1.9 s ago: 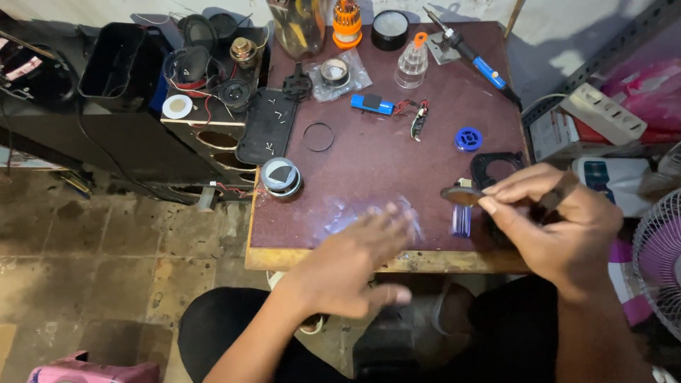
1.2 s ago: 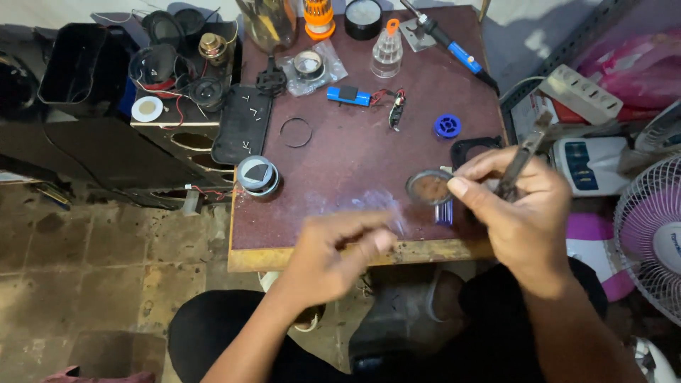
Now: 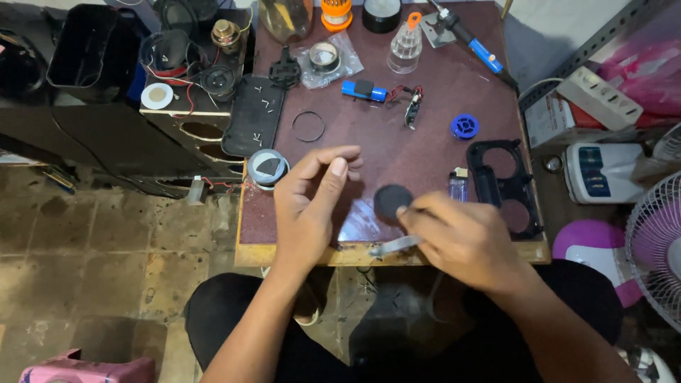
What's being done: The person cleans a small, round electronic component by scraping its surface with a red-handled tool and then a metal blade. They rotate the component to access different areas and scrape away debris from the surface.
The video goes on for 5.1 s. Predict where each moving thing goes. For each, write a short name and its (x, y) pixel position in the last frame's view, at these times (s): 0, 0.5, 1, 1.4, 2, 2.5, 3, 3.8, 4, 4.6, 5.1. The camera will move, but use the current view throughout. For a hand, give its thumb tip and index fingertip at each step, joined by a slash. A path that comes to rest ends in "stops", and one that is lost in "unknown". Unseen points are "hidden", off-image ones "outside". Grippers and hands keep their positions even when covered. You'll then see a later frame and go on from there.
round black-rimmed rusty speaker diaphragm: (393, 202) (396, 207) (416, 198) (419, 205) (388, 189) (376, 187) stops
metal utility knife: (402, 244) (410, 234) (502, 176) (509, 171) (462, 183) (421, 198) (412, 205) (410, 197) (420, 201) (411, 203) (414, 205)
left hand: (343, 161)/(359, 151) (353, 165)/(366, 156) (404, 192)/(414, 187) (402, 192)/(413, 185) (382, 192)/(386, 168) (378, 198)/(371, 166) (382, 198)/(371, 174) (379, 199)/(375, 173) (378, 201)/(367, 160) (380, 200)/(372, 168) (380, 200)/(371, 167)
right hand: (410, 219)/(410, 226) (416, 219)/(416, 219) (438, 204)/(436, 193) (442, 205)/(436, 192) (439, 195)/(431, 167) (428, 210)/(415, 186) (417, 216)/(403, 193) (415, 207)/(404, 186) (425, 209)/(413, 191) (415, 209)/(403, 191) (419, 212)/(405, 193)

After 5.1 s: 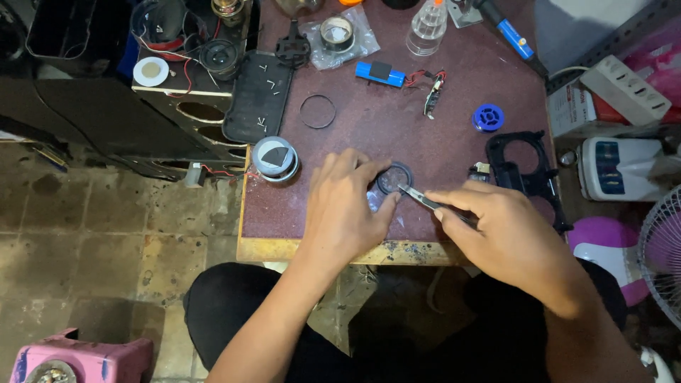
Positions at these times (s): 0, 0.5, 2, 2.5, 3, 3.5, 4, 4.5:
round black-rimmed rusty speaker diaphragm: (395, 179) (390, 164) (393, 158) stops
metal utility knife: (434, 204) (442, 188) (424, 178) (416, 175) (414, 177) (411, 176) (419, 176) (423, 173)
left hand: (397, 197)/(388, 161) (392, 182)/(381, 150) (383, 175)/(378, 150) stops
right hand: (440, 212)/(424, 190) (450, 200)/(436, 181) (438, 187)/(428, 178) (428, 184)/(418, 176) (428, 191)/(421, 181) (425, 189)/(421, 185) (432, 191)/(429, 185) (435, 189)/(429, 174)

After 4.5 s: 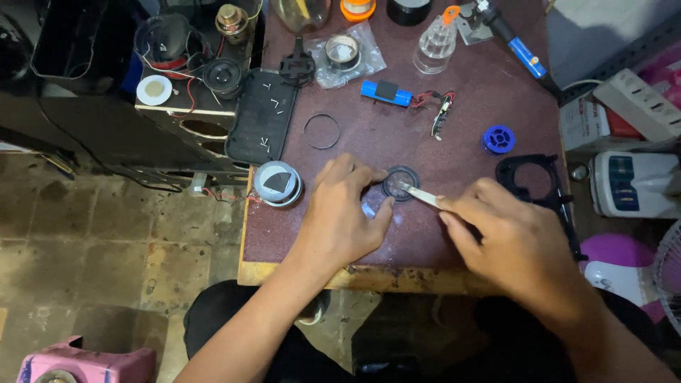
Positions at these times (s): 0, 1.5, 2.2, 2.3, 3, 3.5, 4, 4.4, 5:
metal utility knife: (431, 199) (448, 196) (442, 197) (438, 195) (438, 198) (448, 207) (443, 204) (448, 202) (441, 204)
left hand: (391, 199)/(383, 177) (403, 204)/(396, 170) stops
right hand: (443, 216)/(437, 201) (451, 203)/(441, 181) (444, 204)/(435, 181) (440, 204)/(432, 181) (442, 206)/(432, 182) (448, 213)/(438, 190) (447, 212)/(436, 188) (449, 210)/(439, 187) (441, 211)/(430, 188)

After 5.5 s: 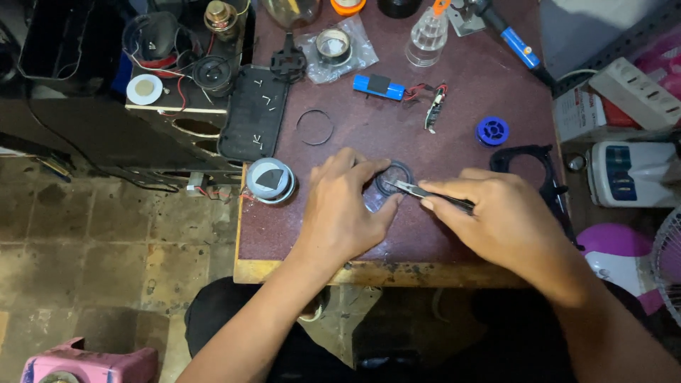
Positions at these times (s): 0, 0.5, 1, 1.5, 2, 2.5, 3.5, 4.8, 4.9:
round black-rimmed rusty speaker diaphragm: (394, 179) (394, 178) (394, 179) (401, 191) (399, 191) (393, 202) (408, 257) (431, 222) (429, 219)
metal utility knife: (431, 196) (443, 198) (440, 194) (447, 155) (416, 165) (405, 185) (411, 288) (475, 190) (478, 180)
left hand: (399, 199)/(387, 163) (400, 199)/(388, 163) (399, 199)/(388, 164) (400, 213)/(392, 172) (374, 189)/(384, 179) (382, 194)/(387, 190) (364, 203)/(385, 196) (420, 220)/(435, 219) (417, 218)/(430, 215)
right hand: (432, 204)/(423, 181) (441, 205)/(431, 184) (438, 202)/(428, 181) (460, 173)/(462, 176) (420, 183)/(438, 192) (414, 196)/(422, 196) (421, 268)/(432, 273) (448, 206)/(442, 207) (461, 197)/(448, 192)

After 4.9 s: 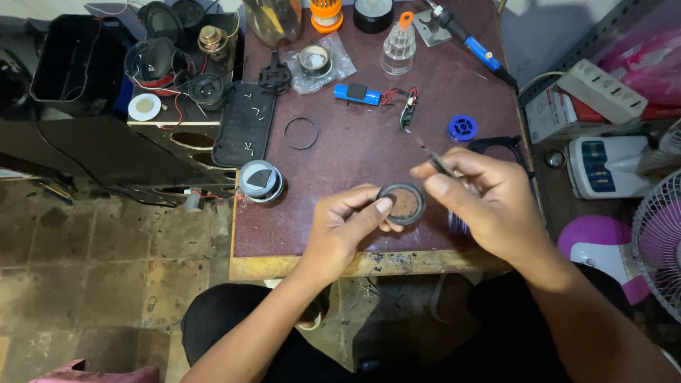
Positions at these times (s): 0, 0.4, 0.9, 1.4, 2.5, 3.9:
round black-rimmed rusty speaker diaphragm: (401, 204) (392, 200) (373, 181) (357, 163) (374, 164) (378, 168)
metal utility knife: (439, 165) (447, 166) (433, 160) (395, 189) (396, 179) (399, 180)
left hand: (391, 204)/(403, 201) (394, 211)/(395, 204) (369, 190)/(378, 185) (360, 174)/(354, 160) (375, 174)/(374, 156) (379, 184)/(383, 172)
right hand: (426, 180)/(416, 178) (463, 161)/(429, 162) (443, 177)/(429, 146) (401, 203)/(390, 194) (402, 186)/(399, 177) (403, 183)/(399, 185)

